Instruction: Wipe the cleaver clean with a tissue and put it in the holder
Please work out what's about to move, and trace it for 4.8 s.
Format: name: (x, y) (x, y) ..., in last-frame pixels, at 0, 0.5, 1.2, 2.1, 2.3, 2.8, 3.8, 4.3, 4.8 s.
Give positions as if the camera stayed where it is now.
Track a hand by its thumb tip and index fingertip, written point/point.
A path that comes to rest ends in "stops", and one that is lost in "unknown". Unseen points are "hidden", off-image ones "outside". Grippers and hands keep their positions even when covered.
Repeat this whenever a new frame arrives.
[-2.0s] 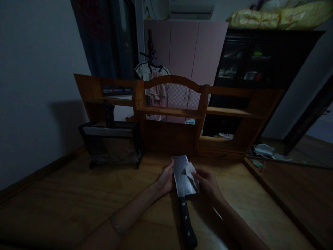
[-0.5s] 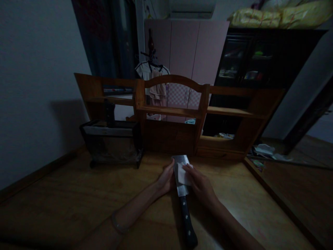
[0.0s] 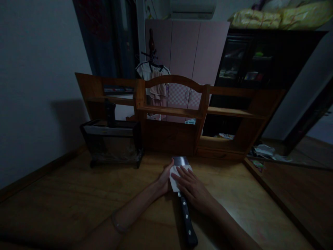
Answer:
right hand: (182, 187)/(174, 174) (184, 186)/(176, 173) (186, 185)/(178, 174) (181, 188)/(174, 175) (182, 187)/(174, 176) (183, 186)/(176, 174) (182, 185)/(177, 171) (181, 186)/(175, 173) (183, 182)/(179, 169)

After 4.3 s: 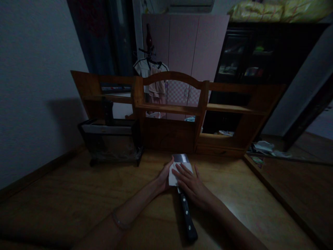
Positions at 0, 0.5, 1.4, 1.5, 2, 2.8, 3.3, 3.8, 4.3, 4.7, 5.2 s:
white tissue: (178, 174) (181, 171) (192, 162) (188, 169) (178, 177) (178, 179) (179, 184) (178, 180) (185, 175) (180, 179) (185, 180)
right hand: (181, 183)/(174, 171) (183, 179)/(178, 166) (197, 167)/(193, 162) (192, 170)/(188, 163) (182, 185)/(175, 174) (182, 182)/(172, 173) (185, 185)/(175, 184) (183, 184)/(174, 174) (190, 180)/(183, 172) (185, 183)/(177, 174) (191, 182)/(181, 174)

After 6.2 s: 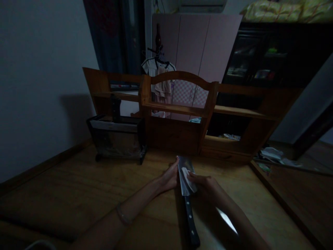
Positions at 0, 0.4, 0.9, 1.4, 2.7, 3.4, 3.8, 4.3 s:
white tissue: (189, 179) (188, 192) (184, 182) (182, 182) (193, 180) (187, 188) (196, 187) (182, 179)
right hand: (194, 184)/(185, 176) (197, 194)/(187, 190) (190, 186)/(180, 178) (189, 188)/(179, 177) (198, 182)/(190, 178) (195, 195)/(182, 186) (200, 190)/(192, 185) (189, 189)/(179, 176)

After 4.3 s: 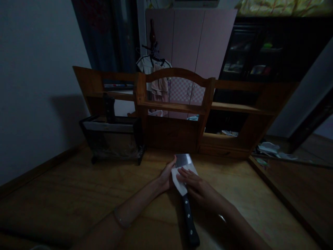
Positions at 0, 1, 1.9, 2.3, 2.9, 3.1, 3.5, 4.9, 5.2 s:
white tissue: (182, 178) (195, 187) (195, 190) (201, 175) (199, 181) (201, 190) (198, 190) (201, 189) (199, 191)
right hand: (188, 188)/(179, 175) (200, 190)/(189, 184) (199, 195)/(192, 199) (208, 177)/(200, 171) (197, 185)/(193, 180) (199, 190)/(197, 194) (195, 185)/(197, 192) (201, 177)/(200, 186) (198, 185)/(197, 190)

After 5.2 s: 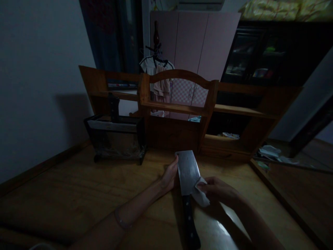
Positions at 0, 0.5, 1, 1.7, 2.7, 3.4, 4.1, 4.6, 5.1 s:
white tissue: (200, 192) (206, 193) (211, 164) (187, 174) (190, 171) (187, 170) stops
right hand: (200, 186)/(198, 192) (204, 192)/(203, 196) (212, 169)/(208, 169) (191, 184)/(186, 170) (201, 179)/(193, 167) (192, 185)/(187, 165) (195, 179)/(187, 167) (190, 184)/(186, 166) (191, 178)/(186, 164)

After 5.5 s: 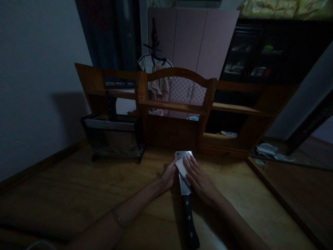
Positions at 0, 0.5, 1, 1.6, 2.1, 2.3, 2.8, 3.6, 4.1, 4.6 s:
steel cleaver with black handle: (187, 187) (187, 188) (189, 194) (190, 196) (190, 196) (189, 197) (190, 196) (188, 191) (185, 187) (185, 187)
white tissue: (183, 169) (184, 171) (186, 165) (188, 164) (188, 169) (185, 168) (187, 162) (185, 175) (188, 177) hidden
left hand: (177, 156)/(192, 160) (176, 156)/(191, 162) (188, 167)/(196, 168) (193, 192)/(196, 167) (192, 191)/(196, 170) (191, 191)/(197, 175) (193, 191)/(195, 166) (188, 174)/(194, 173) (176, 155)/(192, 162) (179, 156)/(192, 161)
right hand: (188, 177)/(186, 161) (190, 176)/(184, 162) (189, 174)/(188, 159) (192, 169)/(190, 156) (191, 172)/(189, 160) (187, 176)/(183, 162) (189, 170)/(188, 157) (188, 177)/(180, 165) (192, 175)/(183, 166) unknown

